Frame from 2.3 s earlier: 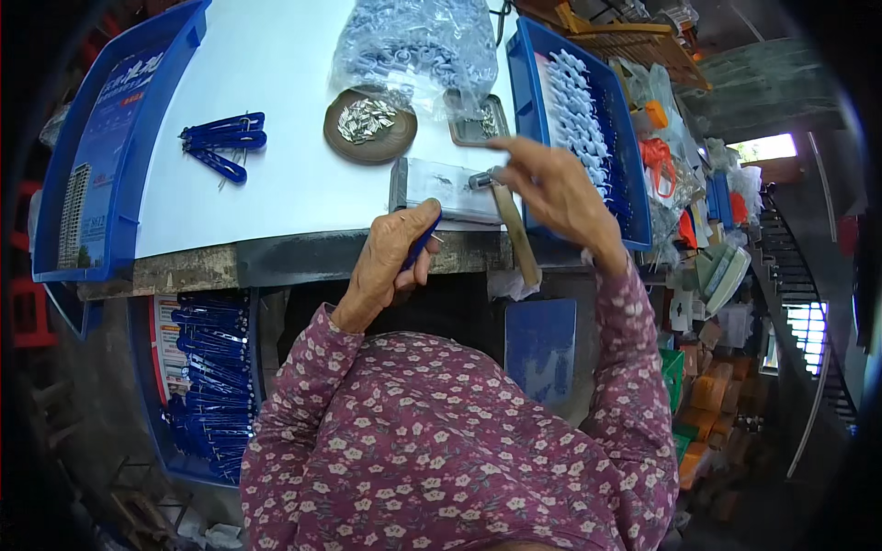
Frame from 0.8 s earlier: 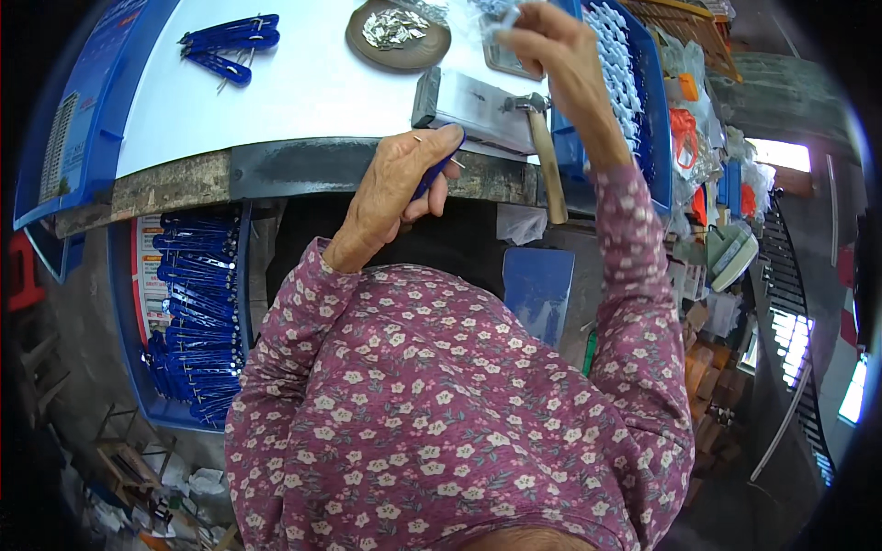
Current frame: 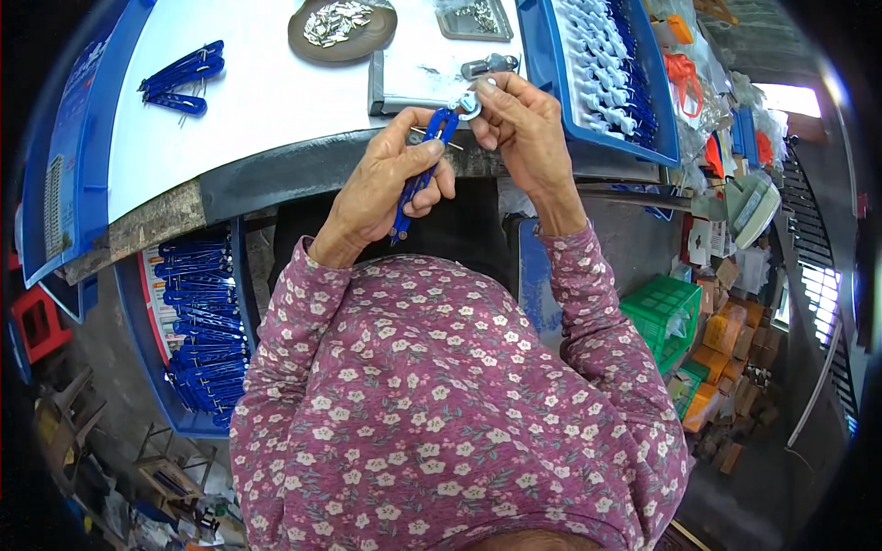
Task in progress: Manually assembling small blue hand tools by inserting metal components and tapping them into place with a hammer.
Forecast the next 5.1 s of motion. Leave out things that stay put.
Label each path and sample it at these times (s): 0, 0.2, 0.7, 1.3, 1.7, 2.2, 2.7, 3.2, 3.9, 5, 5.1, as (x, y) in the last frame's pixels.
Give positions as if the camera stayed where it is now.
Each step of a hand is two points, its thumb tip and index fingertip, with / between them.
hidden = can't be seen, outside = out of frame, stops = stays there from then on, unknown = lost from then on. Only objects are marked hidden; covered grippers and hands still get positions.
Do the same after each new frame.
blue drawing compass body: (420, 172) (421, 173) (419, 176) (409, 162) (382, 123) (332, 131) (315, 135) (316, 131) (373, 125) (434, 110) (433, 110)
pale blue plastic compass head: (469, 103) (470, 103) (460, 111) (446, 105) (407, 65) (339, 65) (314, 67) (316, 63) (390, 53) (447, 76) (447, 76)
tiny metal pin: hidden hidden hidden hidden hidden hidden hidden (366, 10) (446, 37) (452, 78) (451, 79)
left hand: (437, 137)/(447, 130) (442, 138)/(451, 133) (438, 146)/(449, 141) (429, 141)/(440, 126) (391, 108)/(404, 90) (338, 106)/(344, 94) (316, 108)/(324, 97) (318, 105)/(325, 96) (384, 95)/(391, 87) (451, 111)/(453, 103) (450, 111)/(452, 103)
right hand: (488, 86)/(473, 91) (488, 86)/(474, 93) (476, 93)/(465, 101) (463, 86)/(454, 88) (482, 71)/(461, 81) (381, 17)/(378, 17) (385, 20)/(382, 17) (376, 12)/(384, 19) (465, 33)/(443, 35) (458, 79)/(457, 75) (459, 80)/(458, 75)

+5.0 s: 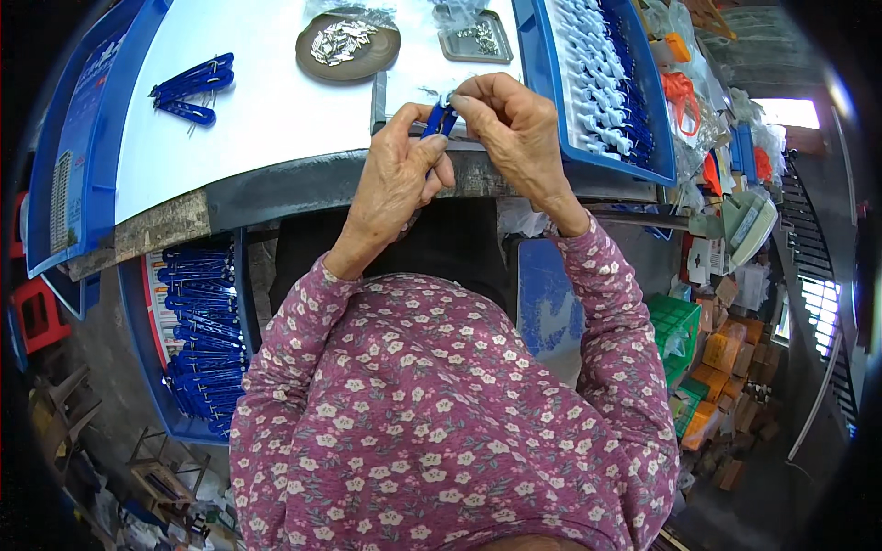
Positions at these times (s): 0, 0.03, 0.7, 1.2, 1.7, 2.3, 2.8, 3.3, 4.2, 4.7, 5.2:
blue drawing compass body: (433, 131) (432, 131) (438, 133) (433, 136) (419, 171) (420, 173) (420, 173) (405, 170) (345, 144) (334, 165) (335, 158)
pale blue plastic compass head: (446, 98) (446, 98) (448, 108) (441, 107) (434, 107) (433, 108) (435, 109) (427, 101) (348, 91) (321, 97) (323, 94)
small hammer with wooden handle: (510, 145) (510, 145) (510, 145) (510, 145) (511, 130) (519, 123) (536, 119) (514, 144) (514, 168) stops
left hand: (449, 133)/(451, 124) (448, 133)/(451, 125) (443, 144)/(448, 134) (442, 144)/(447, 135) (433, 138)/(436, 139) (435, 134)/(433, 144) (436, 136)/(435, 150) (418, 134)/(428, 147) (346, 119)/(366, 141) (332, 132)/(334, 126) (333, 133)/(335, 126)
right hand: (457, 101)/(456, 97) (457, 102)/(457, 98) (461, 115)/(462, 109) (455, 117)/(453, 107) (516, 147)/(531, 127) (517, 164)/(529, 123) (520, 163)/(532, 118) (523, 155)/(505, 153) (444, 75)/(440, 64) (363, 46)/(364, 41) (361, 48)/(370, 44)

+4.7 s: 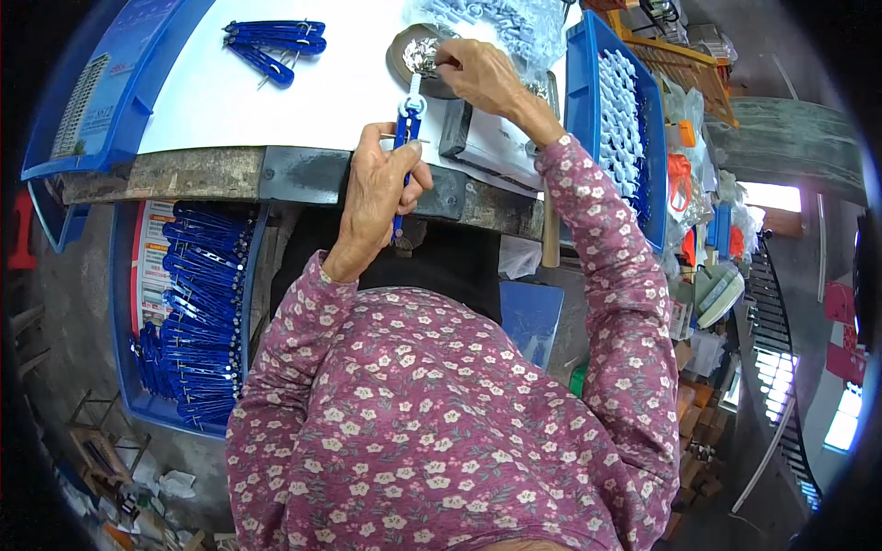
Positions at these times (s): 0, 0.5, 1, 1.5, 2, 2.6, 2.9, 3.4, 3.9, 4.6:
blue drawing compass body: (404, 171) (405, 165) (404, 166) (415, 162) (461, 180) (498, 197) (498, 197) (493, 195) (493, 194) (496, 184)
pale blue plastic compass head: (412, 103) (414, 101) (413, 101) (430, 100) (489, 121) (529, 147) (529, 147) (524, 145) (525, 146) (530, 155)
tiny metal pin: hidden hidden hidden (469, 63) (535, 129) (552, 152) (551, 147) (554, 151) (533, 163) (532, 173)
left hand: (418, 140)/(409, 135) (416, 142)/(409, 134) (417, 140)/(412, 136) (430, 140)/(425, 137) (480, 161)/(480, 154) (519, 181)/(511, 178) (519, 182)/(512, 178) (515, 179)/(509, 176) (516, 181)/(509, 174) (512, 192)/(507, 179)
right hand: (445, 69)/(444, 63) (438, 69)/(445, 68) (447, 66)/(455, 68) (480, 66)/(473, 62) (545, 134)/(534, 123) (566, 151)/(550, 142) (566, 152)/(548, 146) (569, 153)/(553, 145) (542, 170)/(536, 160) (541, 177)/(542, 172)

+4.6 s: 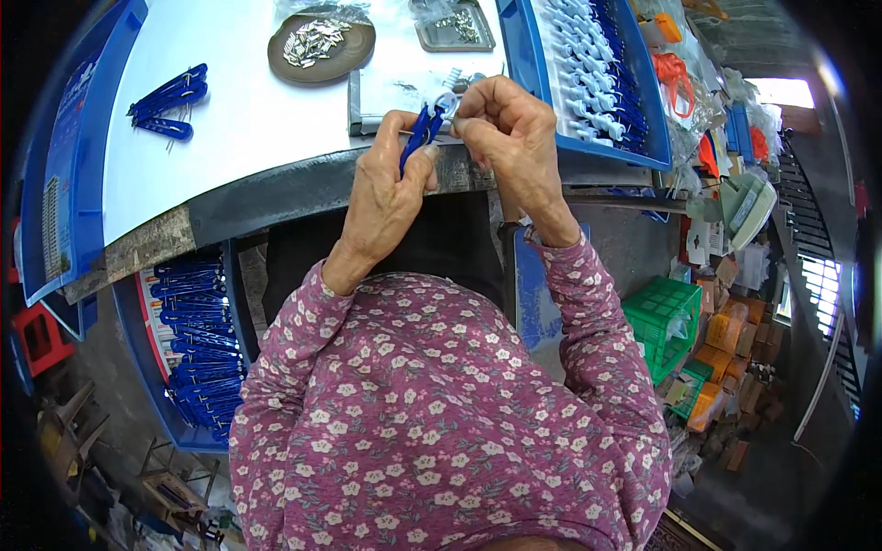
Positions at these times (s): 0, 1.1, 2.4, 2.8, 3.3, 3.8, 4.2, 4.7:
blue drawing compass body: (415, 146) (396, 169) (402, 161) (401, 159) (403, 159) (401, 161) (397, 164) (423, 155)
pale blue plastic compass head: (444, 99) (406, 100) (411, 92) (411, 93) (411, 93) (411, 94) (413, 93) (446, 78)
small hammer with wooden handle: (503, 190) (491, 133) (522, 119) (564, 112) (480, 127) (491, 122) (493, 134) (486, 145)
left hand: (434, 149)/(429, 135) (409, 141)/(415, 146) (422, 132)/(430, 141) (420, 131)/(430, 141) (422, 130)/(433, 140) (423, 129)/(432, 140) (416, 135)/(429, 141) (448, 147)/(456, 125)
right hand: (463, 121)/(462, 115) (490, 119)/(500, 113) (511, 154)/(509, 141) (537, 142)/(530, 139) (508, 149)/(509, 137) (496, 153)/(502, 147) (501, 143)/(481, 157) (518, 155)/(516, 137)

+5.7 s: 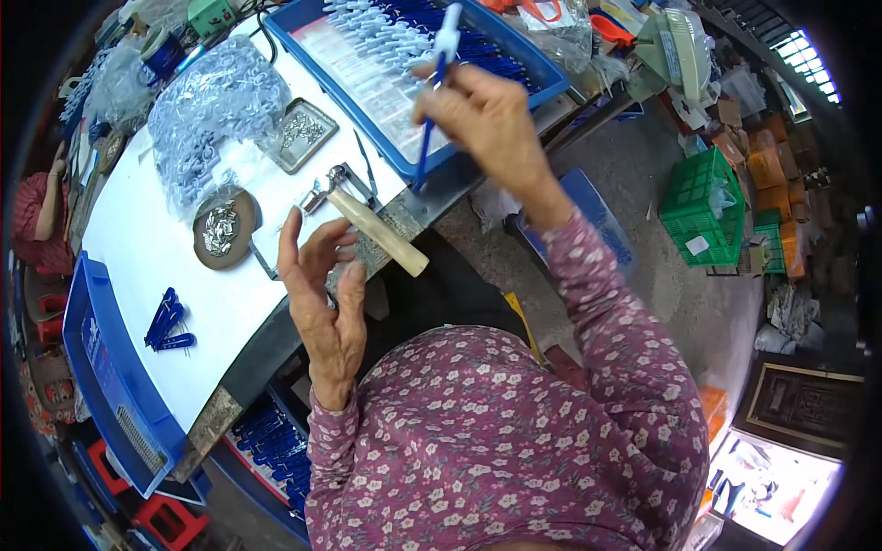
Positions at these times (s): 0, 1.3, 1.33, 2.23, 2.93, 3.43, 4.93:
blue drawing compass body: (161, 314) (161, 314) (161, 314) (167, 305) (136, 327) (240, 342) (250, 304)
left hand: (358, 262)/(295, 213) (348, 284)/(321, 253) (345, 284)/(317, 254) (178, 320)/(168, 304) (140, 332)/(129, 324) (236, 331)/(233, 319) (235, 291)/(240, 275)
right hand: (420, 102)/(410, 82) (510, 75)/(476, 62) (507, 75)/(475, 63) (410, 140)/(377, 137) (308, 138)/(308, 131) (302, 131)/(309, 123) (308, 129)/(311, 119)

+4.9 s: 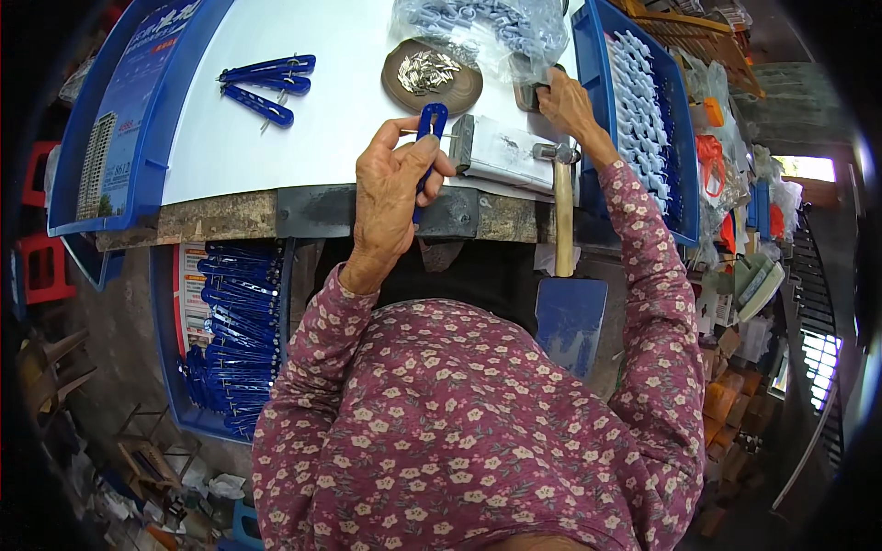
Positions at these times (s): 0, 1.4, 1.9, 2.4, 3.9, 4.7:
blue drawing compass body: (426, 160) (437, 160) (463, 162) (457, 164) (463, 150) (469, 149)
tiny metal nut: hidden (555, 70) (485, 133) (476, 136) hidden hidden
left hand: (434, 136)/(434, 126) (435, 126)/(446, 130) (461, 125)/(475, 134) (458, 128)/(469, 132) (467, 138)/(473, 140) (474, 135)/(477, 147)
right hand: (542, 90)/(547, 85) (561, 73)/(561, 72) (497, 134)/(486, 141) (483, 143)/(474, 141) (483, 151)/(479, 147) (488, 151)/(484, 150)

